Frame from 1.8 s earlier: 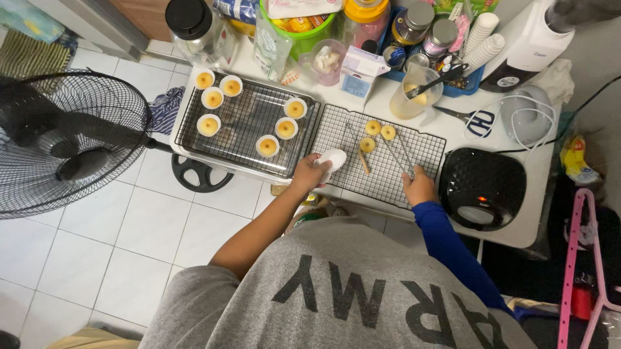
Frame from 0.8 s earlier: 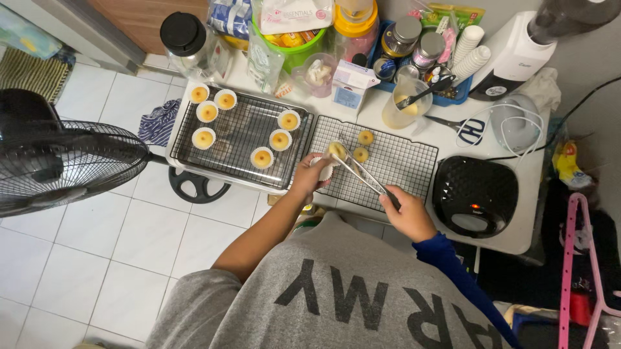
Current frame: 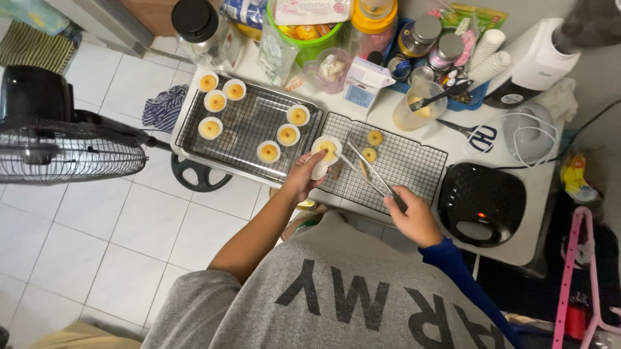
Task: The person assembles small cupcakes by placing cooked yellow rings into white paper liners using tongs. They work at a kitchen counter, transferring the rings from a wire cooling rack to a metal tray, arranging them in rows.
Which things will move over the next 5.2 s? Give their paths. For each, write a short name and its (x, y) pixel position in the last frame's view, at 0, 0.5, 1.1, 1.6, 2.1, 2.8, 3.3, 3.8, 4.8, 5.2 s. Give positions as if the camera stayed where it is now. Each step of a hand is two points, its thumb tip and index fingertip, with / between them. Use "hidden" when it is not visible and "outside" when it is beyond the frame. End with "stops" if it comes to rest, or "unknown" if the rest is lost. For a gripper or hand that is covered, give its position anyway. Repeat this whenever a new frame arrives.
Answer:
metal tongs: (371, 174) (329, 177) (288, 140) (301, 147) (325, 144) (344, 145) (381, 165) (381, 170) (351, 181) (355, 182)
stack of white paper liners: (318, 170) (288, 178) (260, 189) (262, 175) (323, 180) (340, 183) (317, 167) (314, 164) (313, 176) (309, 176)
yellow cake ring: (327, 149) (290, 157) (254, 123) (257, 118) stops
white paper liner: (327, 149) (290, 157) (254, 123) (257, 118) stops
yellow cake ring: (369, 154) (369, 154) (369, 154) (369, 154) (369, 154) (369, 154) (369, 154) (364, 146) (319, 157) (315, 156)
left hand: (324, 152)/(328, 154) (293, 160)/(293, 162) (258, 171)/(262, 179) (250, 161)/(265, 164) (316, 162)/(330, 162) (347, 176)/(350, 173) (315, 168)/(312, 169) (313, 164)/(310, 165) (314, 161)/(319, 163) (313, 159)/(316, 160)
right hand: (384, 200)/(386, 190) (352, 191)/(344, 196) (303, 149)/(302, 154) (316, 155)/(314, 163) (327, 176)/(338, 174) (349, 176)/(352, 173) (385, 183)/(394, 181) (383, 187)/(391, 182) (361, 197)/(368, 184) (362, 200)/(370, 186)

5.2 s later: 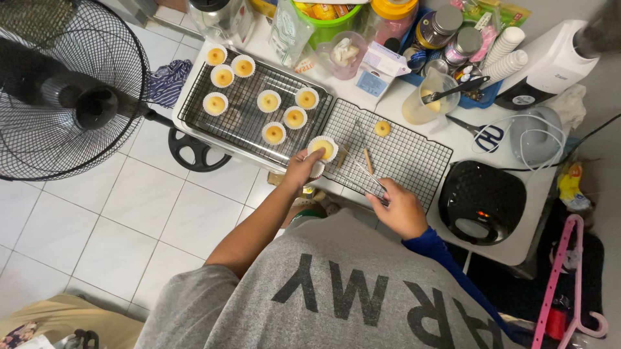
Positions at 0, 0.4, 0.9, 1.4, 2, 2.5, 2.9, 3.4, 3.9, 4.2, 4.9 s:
metal tongs: (364, 178) (349, 177) (330, 176) (329, 165) (341, 145) (352, 146) (391, 154) (393, 156) (350, 180) (353, 176) (355, 175)
stack of white paper liners: (315, 169) (310, 173) (293, 182) (285, 188) (329, 178) (340, 180) (320, 169) (315, 170) (312, 169) (317, 166) (313, 170)
yellow cake ring: (322, 148) (319, 156) (303, 159) (302, 150) (297, 148) stops
white paper liner: (322, 148) (319, 156) (303, 159) (302, 150) (297, 148) stops
yellow cake ring: (382, 127) (382, 127) (382, 127) (382, 127) (382, 127) (382, 127) (380, 131) (377, 131) (319, 160) (322, 154) (319, 153)
white paper liner: hidden hidden hidden hidden hidden hidden (328, 163) (322, 164) (314, 163) (323, 154) (320, 153)
left hand: (322, 151)/(323, 152) (318, 157)/(322, 158) (297, 163)/(298, 169) (289, 171)/(292, 176) (331, 182)/(340, 166) (343, 178)/(348, 171) (325, 165)/(328, 162) (321, 165)/(323, 161) (315, 161)/(318, 158) (313, 153)/(321, 154) (312, 152)/(319, 156)
right hand: (370, 197)/(378, 184) (365, 197)/(364, 200) (347, 190)/(347, 194) (341, 178)/(343, 180) (342, 180)/(351, 178) (352, 178)/(359, 179) (392, 170)/(402, 168) (392, 173)/(401, 172) (369, 190)/(362, 197) (368, 189)/(366, 191) (362, 190)/(370, 176)

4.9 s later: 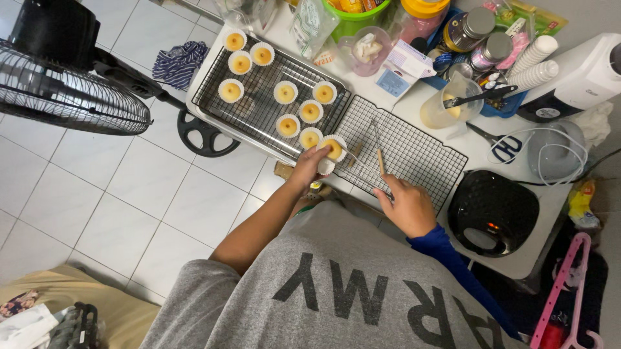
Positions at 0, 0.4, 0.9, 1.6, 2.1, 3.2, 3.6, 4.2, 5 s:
metal tongs: (369, 174) (367, 174) (343, 167) (292, 120) (306, 129) (392, 171) (336, 148) (256, 120) (272, 126)
stack of white paper liners: (325, 166) (318, 165) (305, 164) (251, 164) (266, 161) (348, 151) stops
yellow cake ring: (332, 148) (323, 147) (309, 145) (264, 105) (265, 114) stops
white paper liner: (333, 148) (323, 147) (309, 145) (264, 105) (265, 114) stops
yellow ring in white liner: (235, 41) (235, 41) (235, 41) (235, 41) (235, 41) (235, 41) (235, 41) (235, 41) (248, 61)
left hand: (326, 147)/(332, 151) (318, 146)/(326, 148) (305, 143)/(310, 141) (252, 146)/(256, 154) (266, 149)/(270, 150) (336, 152)/(334, 146) (265, 152)/(268, 154) (217, 103)/(217, 104) (239, 56)/(242, 53)
right hand: (375, 191)/(385, 178) (380, 191)/(380, 190) (363, 184)/(360, 184) (306, 133)/(309, 136) (319, 143)/(325, 147) (402, 194)/(402, 195) (346, 166)/(349, 163) (261, 141)/(266, 139) (268, 147)/(280, 147)

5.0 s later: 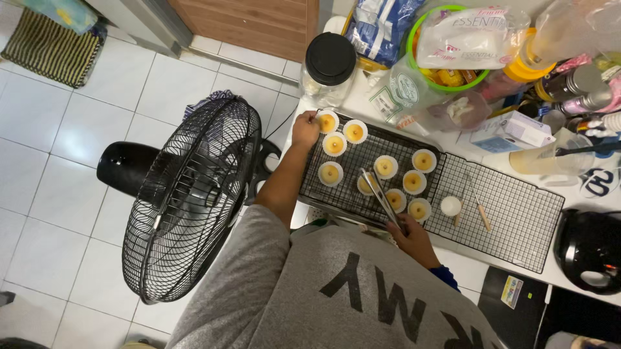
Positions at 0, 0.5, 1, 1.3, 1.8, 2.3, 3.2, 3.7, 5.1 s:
metal tongs: (382, 199) (380, 195) (378, 198) (375, 199) (378, 203) (379, 207) (381, 210) (393, 179) (365, 180)
yellow ring in white liner: (355, 132) (355, 132) (355, 132) (355, 132) (355, 132) (355, 132) (355, 132) (355, 132) (340, 156)
yellow ring in white liner: (334, 144) (334, 144) (327, 147) (315, 153) (315, 163) stops
yellow ring in white liner: (330, 174) (330, 174) (330, 174) (330, 174) (331, 176) (318, 189) (306, 189) stops
left hand: (314, 118)/(314, 113) (320, 129)/(311, 126) (317, 149)/(315, 146) (306, 154)/(302, 152) (324, 177)/(319, 176) (312, 193)/(308, 189) (308, 196)/(298, 197) (340, 182)/(338, 181) (347, 184)/(337, 175)
right hand: (389, 225)/(394, 220) (388, 220)/(391, 215) (387, 223)/(390, 217) (384, 224)/(388, 216) (388, 228)/(390, 220) (392, 232)/(394, 227) (394, 234)/(396, 227) (401, 201)/(401, 204) (375, 203)/(374, 201)

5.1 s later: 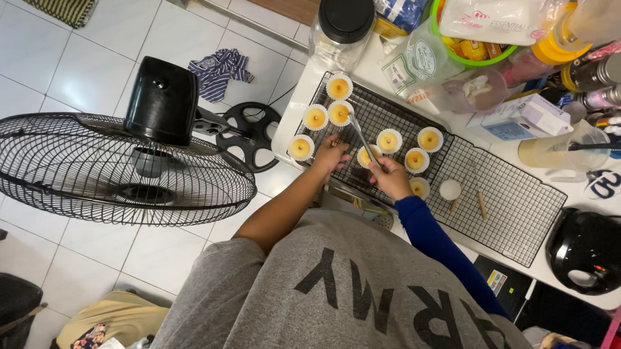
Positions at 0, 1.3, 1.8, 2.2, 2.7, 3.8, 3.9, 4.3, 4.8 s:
metal tongs: (365, 142) (367, 169) (351, 164) (365, 170) (392, 175) (380, 153) (379, 151) (373, 142) (400, 141)
yellow cake ring: (389, 141) (389, 141) (389, 141) (389, 141) (386, 139) (372, 116) (370, 114) (361, 106) (365, 103)
white paper liner: (389, 141) (389, 141) (389, 141) (389, 141) (386, 139) (372, 116) (370, 114) (361, 106) (365, 103)
yellow cake ring: (369, 156) (341, 143) (326, 138) stops
white paper liner: (369, 156) (341, 143) (326, 138) stops
left hand: (346, 146)/(337, 137) (337, 174)/(338, 174) (332, 161)/(330, 153) (327, 163)/(325, 154) (336, 170)/(339, 170) stops
right hand: (372, 165)/(371, 165) (375, 190)/(373, 192) (359, 185)/(357, 190) (375, 194)/(374, 194) (394, 197)/(388, 202) (380, 175)/(379, 178) (379, 173)/(378, 177) (373, 164)/(372, 167) (396, 170)/(399, 169)

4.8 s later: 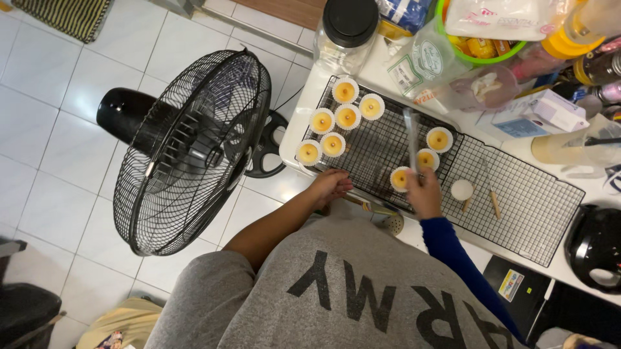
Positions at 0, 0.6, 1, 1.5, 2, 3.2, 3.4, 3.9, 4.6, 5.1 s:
metal tongs: (412, 143) (450, 170) (422, 164) (423, 156) (415, 161) (388, 166) (382, 167) (421, 172) (445, 194) (429, 197)
yellow ring in white liner: (439, 140) (441, 137) (406, 125) (399, 126) (394, 130) (362, 139) stops
yellow ring in white liner: (401, 179) (401, 179) (401, 179) (401, 179) (401, 179) (401, 179) (401, 179) (401, 179) (419, 181) (401, 179)
left hand: (344, 173)/(347, 174) (364, 156)/(366, 157) (357, 157)/(361, 157) (359, 158)/(361, 160) (388, 149)/(378, 134) (364, 165)/(354, 153) (364, 164)/(356, 152) (374, 175)/(374, 170) (405, 178)/(398, 177) (386, 177)/(384, 174)
right hand: (409, 172)/(412, 172) (443, 192)/(444, 192) (423, 188)/(424, 188) (422, 183)/(426, 184) (418, 183)/(421, 182) (392, 187)/(393, 185) (389, 188)/(391, 189) (422, 198)/(425, 196) (445, 221)/(449, 218) (432, 222)/(438, 219)

